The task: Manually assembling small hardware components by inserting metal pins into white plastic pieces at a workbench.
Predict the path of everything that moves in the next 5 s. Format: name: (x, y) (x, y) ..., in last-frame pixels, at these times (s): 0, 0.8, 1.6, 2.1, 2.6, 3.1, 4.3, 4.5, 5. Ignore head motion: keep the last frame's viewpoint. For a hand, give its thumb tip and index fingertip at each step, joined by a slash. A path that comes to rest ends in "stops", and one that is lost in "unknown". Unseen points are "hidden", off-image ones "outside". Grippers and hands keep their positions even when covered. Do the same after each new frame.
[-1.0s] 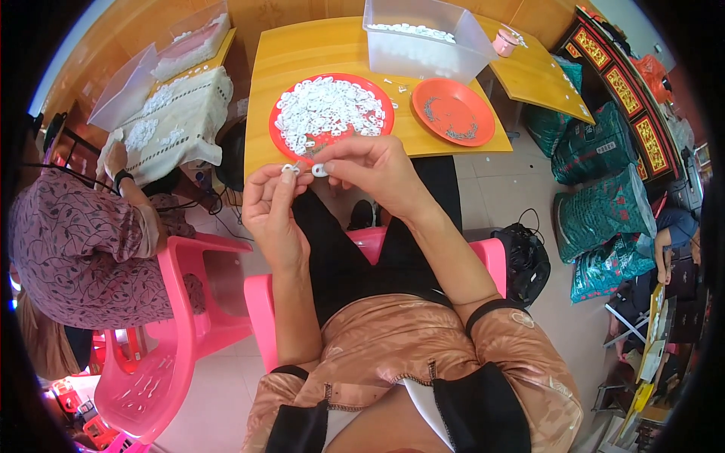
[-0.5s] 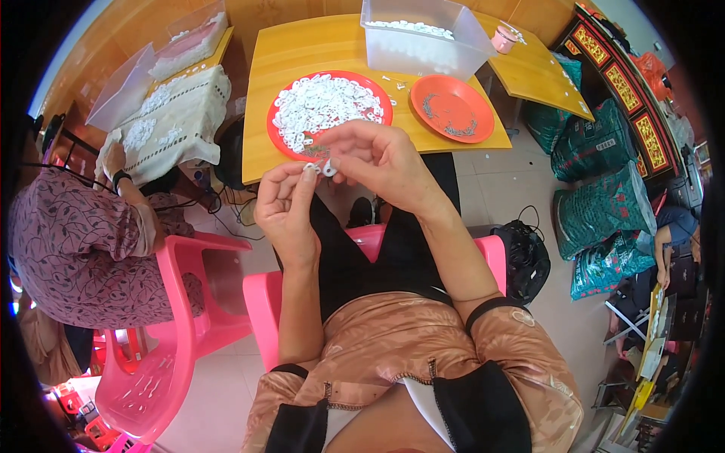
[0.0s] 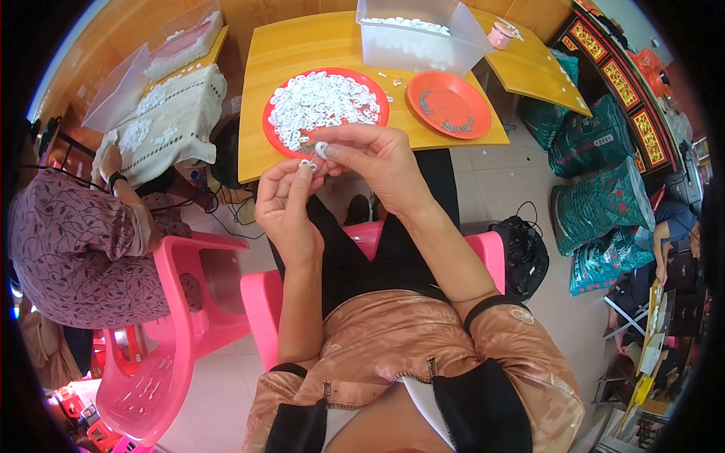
small white plastic piece with metal pin: (307, 165) (312, 164) (321, 164) (324, 163) (331, 175) (326, 178) (325, 175) (318, 178) (319, 175)
small white plastic piece with hole: (322, 149) (323, 151) (322, 156) (326, 154) (332, 164) (327, 168) (324, 165) stops
left hand: (306, 167)/(299, 161) (312, 166)/(306, 160) (322, 168)/(313, 164) (328, 168)/(318, 162) (342, 179)/(333, 147) (332, 179)/(333, 153) (325, 174)/(325, 151) (320, 176)/(321, 157) (319, 175)/(317, 153)
right hand: (332, 152)/(320, 137) (336, 151)/(327, 142) (338, 158)/(346, 147) (344, 155)/(361, 143) (349, 161)/(366, 146) (344, 167)/(367, 150) (342, 166)/(339, 184) (337, 169)/(334, 187) (336, 174)/(333, 187)

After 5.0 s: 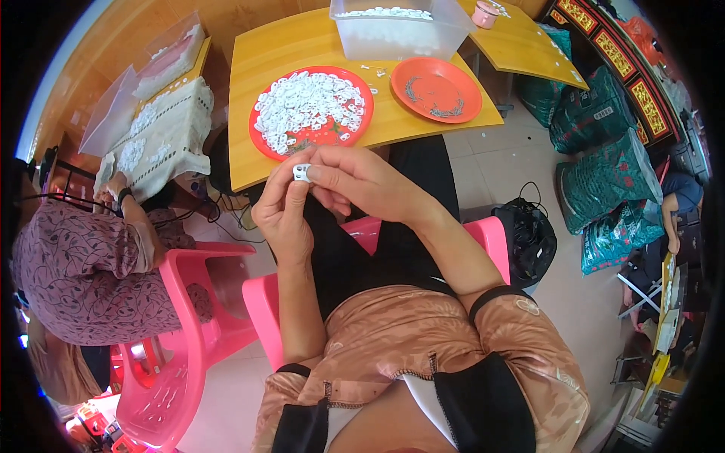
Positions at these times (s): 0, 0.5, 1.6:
small white plastic piece with metal pin: (301, 177) (306, 196) (306, 173)
small white plastic piece with hole: (301, 169) (306, 184) (306, 164)
left hand: (302, 177)/(300, 155) (298, 197)/(309, 162) (310, 172)/(311, 148)
right hand: (315, 175)/(315, 188) (319, 200)/(328, 186) (323, 166)/(327, 186)

